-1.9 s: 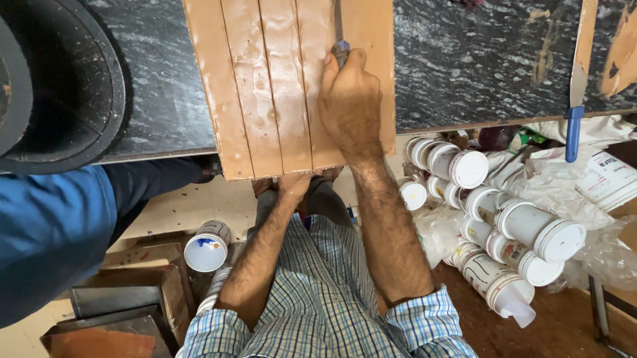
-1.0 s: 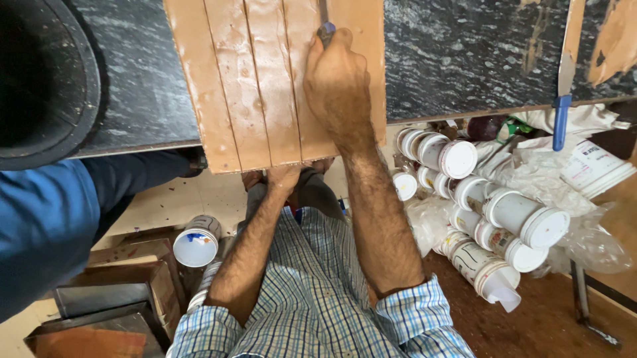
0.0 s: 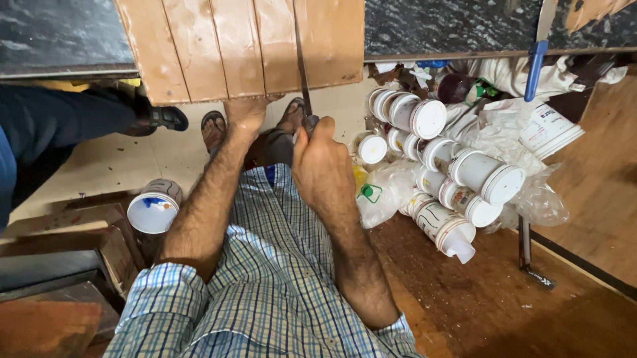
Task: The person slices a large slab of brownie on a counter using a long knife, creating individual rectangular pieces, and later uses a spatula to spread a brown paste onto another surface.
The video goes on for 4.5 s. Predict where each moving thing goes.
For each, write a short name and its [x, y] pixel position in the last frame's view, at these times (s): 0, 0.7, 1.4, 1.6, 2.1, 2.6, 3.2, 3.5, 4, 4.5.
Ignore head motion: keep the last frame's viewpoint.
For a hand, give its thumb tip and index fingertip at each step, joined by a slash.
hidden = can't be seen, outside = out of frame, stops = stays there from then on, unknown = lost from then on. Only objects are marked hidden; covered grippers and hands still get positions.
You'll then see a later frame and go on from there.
frosted brownie slab: [244, 47] [246, 75] [255, 52] [267, 24] outside outside outside [230, 13] [227, 41] [227, 56]
long knife with dark handle: [301, 60] [299, 103] [320, 196] [404, 130] outside outside outside outside [322, 39] [316, 66]
left hand: [256, 80]/[254, 68] [269, 88]/[263, 79] [278, 89]/[275, 78] [303, 107]/[297, 102] [308, 100]/[302, 85] [307, 102]/[298, 91] [304, 99]/[293, 88] [296, 99]/[289, 90] [291, 89]/[285, 83] [292, 87]/[281, 77]
right hand: [299, 125]/[319, 127] [296, 153]/[312, 148] [343, 260]/[354, 255] [377, 226]/[387, 218] outside outside outside outside/[339, 9] [318, 91]/[342, 82] [310, 120]/[330, 116]

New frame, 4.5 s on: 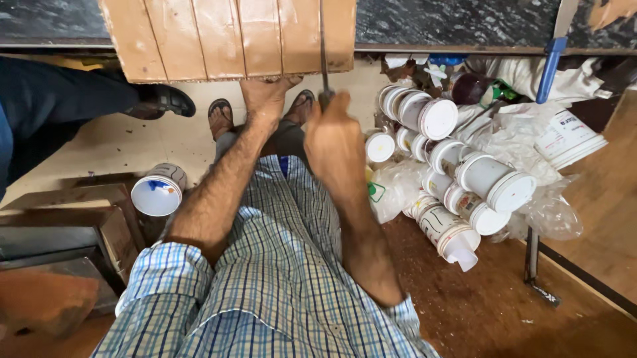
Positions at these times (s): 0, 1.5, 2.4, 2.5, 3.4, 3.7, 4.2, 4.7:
frosted brownie slab: [231, 38] outside outside outside outside outside stops
long knife with dark handle: [323, 52] [427, 183] [509, 57] [511, 35] outside [542, 4] [574, 8] outside
purple rag: outside outside outside outside outside outside outside [556, 5]
left hand: [300, 75]/[289, 64] [304, 92]/[303, 61] [256, 118]/[255, 81] [278, 119]/[268, 78] [244, 100]/[233, 71] [426, 79]/[417, 55] outside [525, 8]/outside
right hand: [314, 109]/[336, 107] [372, 231]/[374, 230] [446, 148]/[442, 151] [456, 136]/[452, 138] [483, 88]/[481, 87] [495, 108]/[494, 105] [527, 125]/[522, 114] [504, 65]/[536, 30]

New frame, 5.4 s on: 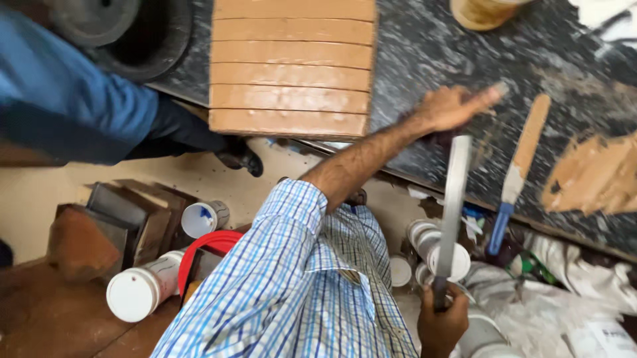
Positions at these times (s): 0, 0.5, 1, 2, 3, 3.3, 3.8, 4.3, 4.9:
frosted brownie slab: [292, 65] [292, 65] [292, 65] [358, 72] [347, 88] [364, 85] [349, 98] [341, 108] [340, 107]
long knife with dark handle: [451, 219] [459, 223] [474, 233] [527, 243] [477, 216] [466, 165] [396, 135] [394, 143] [391, 141]
purple rag: [482, 152] [488, 128] stops
left hand: [488, 104]/[469, 92] [243, 16]/outside [190, 25]/outside [306, 155]/[310, 136] [311, 167]/[323, 145] [330, 159]/[339, 134] [367, 167]/[372, 157] [370, 163]/[373, 157] [369, 159]/[371, 155]
right hand: [425, 285]/[447, 283] [468, 262]/[484, 255] [449, 268]/[457, 235] [419, 276]/[433, 268] [373, 260]/[387, 253] [381, 218]/[391, 215] [362, 175]/[374, 178] [367, 172]/[379, 177] [366, 166]/[378, 172]

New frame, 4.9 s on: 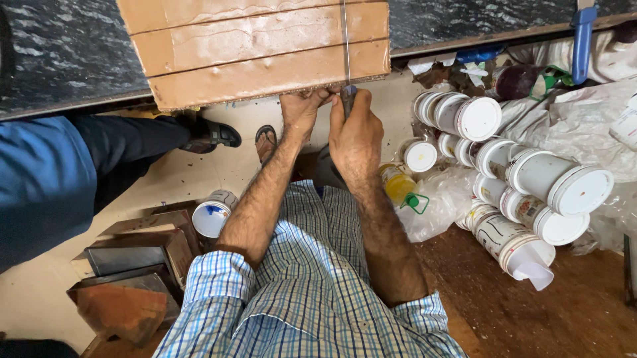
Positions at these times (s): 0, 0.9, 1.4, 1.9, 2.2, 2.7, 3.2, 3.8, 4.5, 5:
frosted brownie slab: [259, 46] [248, 51] [241, 51] [268, 51] [254, 54] [262, 57] [249, 34] [233, 10] [247, 23] [244, 25]
long knife with dark handle: [346, 52] [297, 59] [279, 58] [275, 60] [265, 63] [228, 69] [219, 43] [170, 1] outside outside
left hand: [327, 88]/[326, 82] [297, 105]/[292, 90] [285, 108]/[281, 94] [282, 107]/[278, 95] [269, 111]/[264, 99] [248, 109]/[245, 98] [247, 115]/[245, 102] [245, 115]/[242, 101] [246, 107]/[240, 95] [246, 106]/[239, 95]
right hand: [335, 100]/[351, 99] [289, 110]/[307, 107] [273, 116]/[291, 110] [267, 117]/[285, 111] [254, 118]/[272, 115] [224, 125]/[242, 122] [217, 115]/[235, 110] [174, 64]/[196, 66] [163, 15]/[190, 30] [164, 9]/[187, 25]

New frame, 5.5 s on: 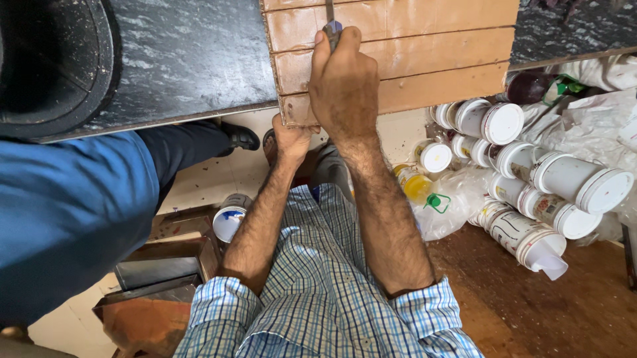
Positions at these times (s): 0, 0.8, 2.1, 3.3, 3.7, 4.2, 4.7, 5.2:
frosted brownie slab: [388, 55] [387, 55] [386, 70] [378, 92] [353, 87] [389, 69] [371, 53] [365, 53]
long knife with dark handle: [330, 17] [326, 17] [335, 102] [330, 168] [326, 187] [432, 134] [399, 48] [390, 24]
left hand: [319, 119]/[314, 109] [319, 124]/[313, 108] [318, 106]/[318, 103] [313, 103]/[304, 92] [299, 107]/[280, 89] [349, 117]/[342, 107] [351, 115]/[339, 116] [349, 119]/[333, 98]
right hand: [320, 36]/[332, 48] [314, 33]/[331, 42] [327, 149]/[349, 151] [327, 237]/[343, 238] [341, 284]/[358, 279] [416, 218]/[422, 212] [384, 84]/[397, 93] [376, 51]/[387, 63]

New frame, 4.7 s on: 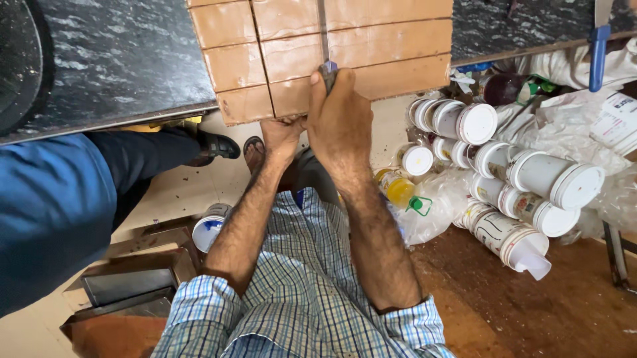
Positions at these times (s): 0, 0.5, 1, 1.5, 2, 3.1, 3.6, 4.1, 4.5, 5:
frosted brownie slab: [324, 53] [318, 53] [320, 56] [315, 59] [318, 64] [321, 85] [309, 98] [307, 92] [319, 78] [305, 51]
long knife with dark handle: [324, 40] [314, 17] [313, 15] [310, 17] [314, 22] [327, 94] [330, 123] [331, 129] [333, 143] [398, 107]
left hand: [310, 115]/[298, 117] [308, 119]/[291, 99] [307, 120]/[291, 101] [306, 119]/[290, 101] [307, 117]/[291, 102] [310, 109]/[300, 99] [314, 110]/[299, 98] [308, 102]/[298, 91] [314, 95]/[300, 82] [316, 109]/[304, 108]
right hand: [313, 76]/[331, 86] [304, 44]/[319, 56] [302, 38]/[321, 49] [297, 38]/[315, 47] [301, 37]/[321, 42] [322, 126]/[340, 127] [328, 160]/[345, 161] [327, 164]/[343, 165] [337, 208]/[354, 200] [379, 208]/[388, 200]

